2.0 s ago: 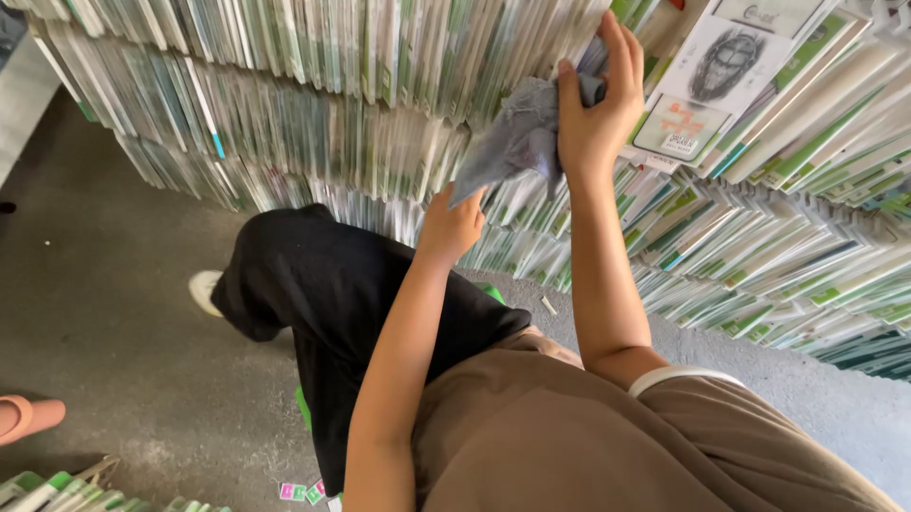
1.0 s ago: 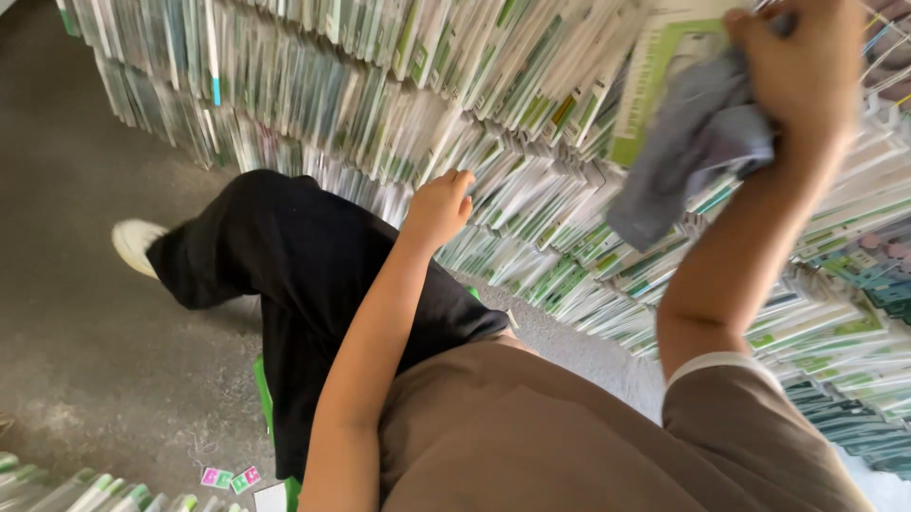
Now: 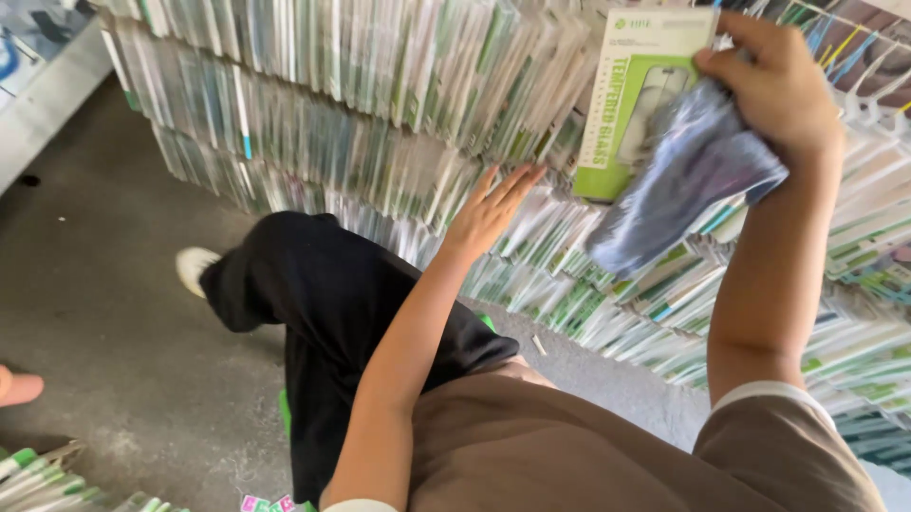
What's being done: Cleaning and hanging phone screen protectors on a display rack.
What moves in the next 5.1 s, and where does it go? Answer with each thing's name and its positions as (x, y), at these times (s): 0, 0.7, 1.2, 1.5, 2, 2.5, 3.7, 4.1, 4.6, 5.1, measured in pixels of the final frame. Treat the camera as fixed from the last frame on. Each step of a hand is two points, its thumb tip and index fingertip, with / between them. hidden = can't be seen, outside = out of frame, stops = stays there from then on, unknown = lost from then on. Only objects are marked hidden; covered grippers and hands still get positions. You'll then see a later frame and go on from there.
blue-grey cleaning cloth: (683, 174) (578, 226) (506, 278) (518, 245) (446, 205) stops
green and white tempered glass package: (641, 104) (622, 91) stops
left hand: (502, 201)/(535, 175) (480, 199)/(477, 150) (489, 185)/(478, 147) (542, 205)/(535, 173) (411, 147)/(419, 142) (419, 148)/(424, 143) stops
right hand: (703, 58)/(696, 27) (595, 167)/(657, 112) (519, 225)/(517, 210) (521, 163)/(534, 133) (455, 133)/(478, 72) (447, 130)/(451, 70) (395, 104)/(392, 48) (395, 92)/(399, 41) (391, 111)/(397, 52) (351, 79)/(347, 42)

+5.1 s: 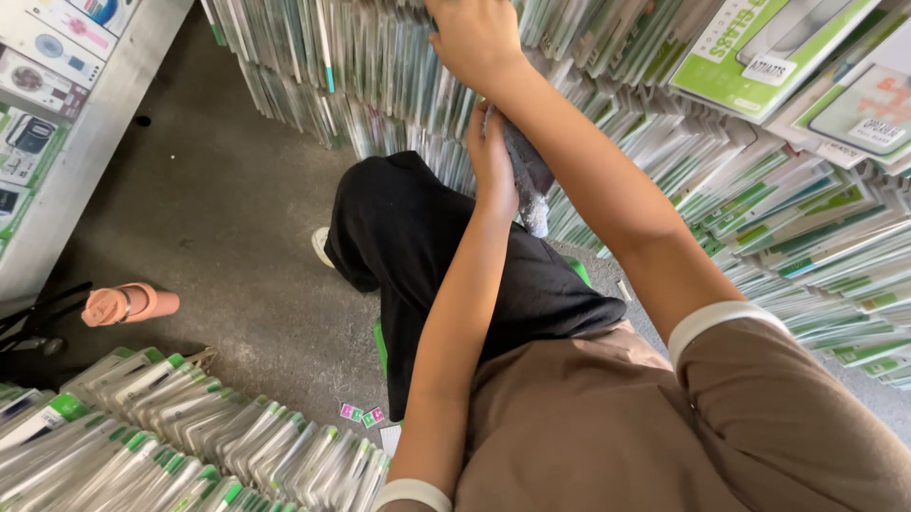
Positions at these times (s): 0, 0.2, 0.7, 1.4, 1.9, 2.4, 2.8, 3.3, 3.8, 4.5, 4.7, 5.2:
blue-grey cleaning cloth: (530, 174) (528, 191) (535, 202) (534, 188) (534, 180) (538, 191) (539, 179) (536, 187) (548, 230) (477, 365) (522, 268) (400, 282)
green and white tempered glass package: (786, 24) (786, 24) (786, 24) (786, 24) (786, 24) (786, 24) (786, 24) outside (567, 139) (446, 387) (330, 381) (301, 304)
left hand: (496, 113)/(498, 97) (493, 113)/(499, 103) (499, 113)/(503, 99) (496, 113)/(497, 96) (501, 120)/(505, 114) (512, 130)/(515, 124) (513, 119)/(513, 113) (514, 129)/(514, 125) (503, 160)/(556, 122) (431, 382)/(464, 222) (343, 396)/(383, 239) (288, 322)/(345, 228)
right hand: (426, 34)/outside (417, 63)/outside (428, 61)/(447, 26) (441, 60)/(453, 20) (691, 119)/(659, 113) (714, 139)/(692, 116) (711, 146)/(695, 115) (770, 99)/(730, 133) (627, 197)/(614, 213) (506, 282)/(495, 241) (529, 269)/(519, 237) (412, 318)/(420, 294)

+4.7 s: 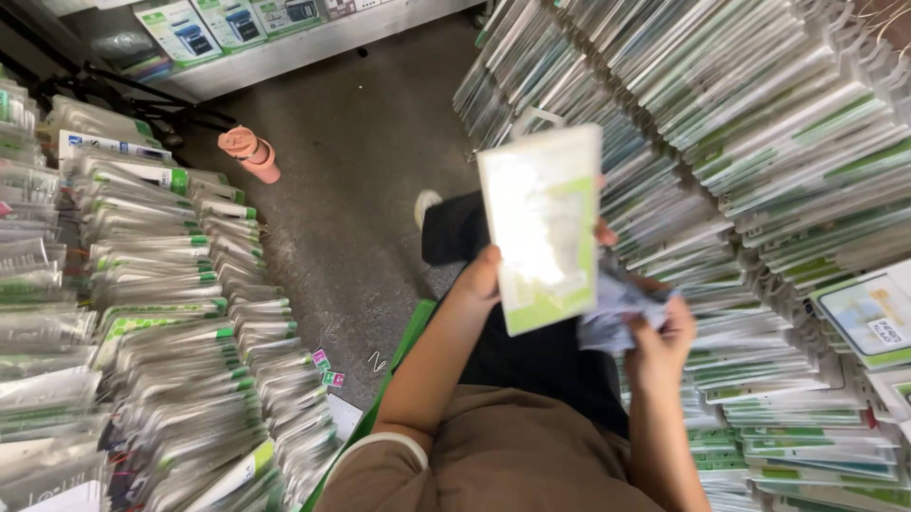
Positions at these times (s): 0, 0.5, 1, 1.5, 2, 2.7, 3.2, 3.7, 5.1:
blue-grey cleaning cloth: (621, 310) (553, 238) (572, 211) (557, 243) (614, 224) (606, 241) (600, 219) (635, 192) (711, 248)
green and white tempered glass package: (542, 228) (508, 191) (561, 175) (564, 165) (573, 165) (583, 171) (588, 179) (612, 182) (626, 248)
left hand: (507, 257)/(591, 194) (473, 201)/(547, 178) (511, 183)/(562, 164) (517, 150)/(598, 135) (525, 155)/(606, 137) (532, 165)/(619, 156) (545, 174)/(615, 158) (556, 163)/(628, 151) (593, 304)/(636, 224)
right hand: (626, 314)/(636, 287) (538, 269)/(560, 256) (545, 224)/(577, 237) (542, 251)/(569, 254) (578, 257)/(609, 248) (569, 226)/(593, 218) (568, 234)/(604, 205) (604, 204)/(628, 179) (680, 242)/(717, 213)

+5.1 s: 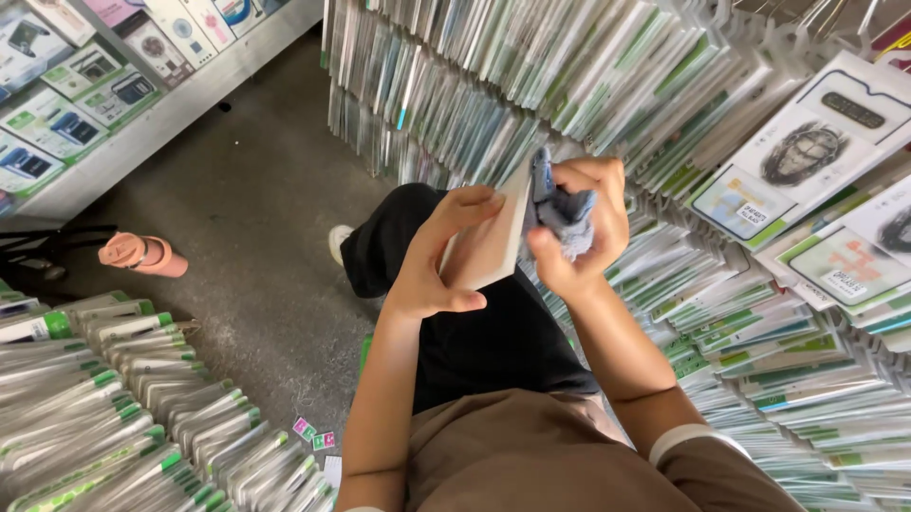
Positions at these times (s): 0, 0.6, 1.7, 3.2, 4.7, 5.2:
blue-grey cleaning cloth: (559, 210) (591, 220) (520, 189) (525, 170) (462, 213) (458, 244)
green and white tempered glass package: (491, 235) (513, 213) (457, 221) (471, 202) (419, 206) (462, 204)
left hand: (476, 303)/(495, 207) (527, 267)/(490, 181) (494, 259)/(465, 185) (482, 256)/(472, 177) (389, 228)/(447, 166) (423, 218)/(469, 176)
right hand: (529, 216)/(555, 175) (555, 235)/(572, 179) (493, 211)/(515, 150) (511, 175)/(511, 142) (440, 233)/(452, 201) (436, 245)/(451, 215)

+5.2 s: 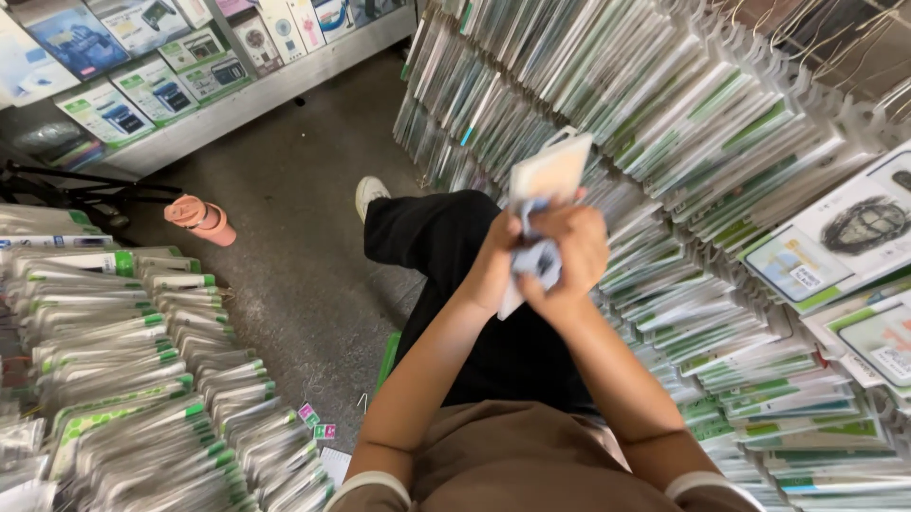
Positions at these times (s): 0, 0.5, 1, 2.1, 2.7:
blue-grey cleaning cloth: (535, 252) (528, 270) (533, 263) (560, 248) (533, 308)
green and white tempered glass package: (541, 216) (524, 206) (511, 208) (570, 226) (560, 220)
left hand: (506, 222)/(550, 192) (479, 220)/(546, 181) (472, 242)/(523, 172) (525, 229)/(578, 198) (541, 262)/(574, 186)
right hand: (514, 249)/(534, 223) (512, 256)/(542, 231) (510, 264)/(533, 186) (553, 246)/(580, 229) (537, 303)/(546, 296)

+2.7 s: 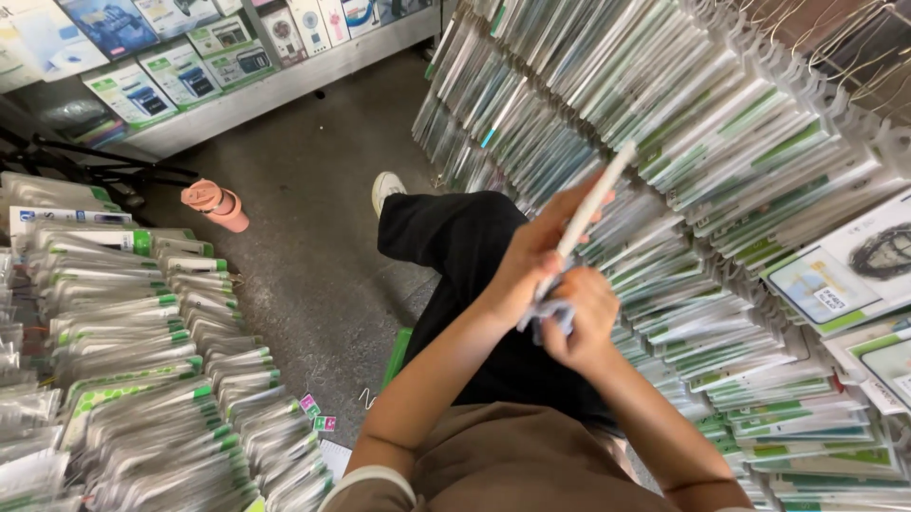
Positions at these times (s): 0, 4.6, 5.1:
blue-grey cleaning cloth: (549, 309) (801, 319) (729, 290)
white screen protector package with helmet picture: (868, 259) outside outside
right hand: (554, 303)/(563, 298) (869, 290)/(849, 279) (758, 267)/(751, 256)

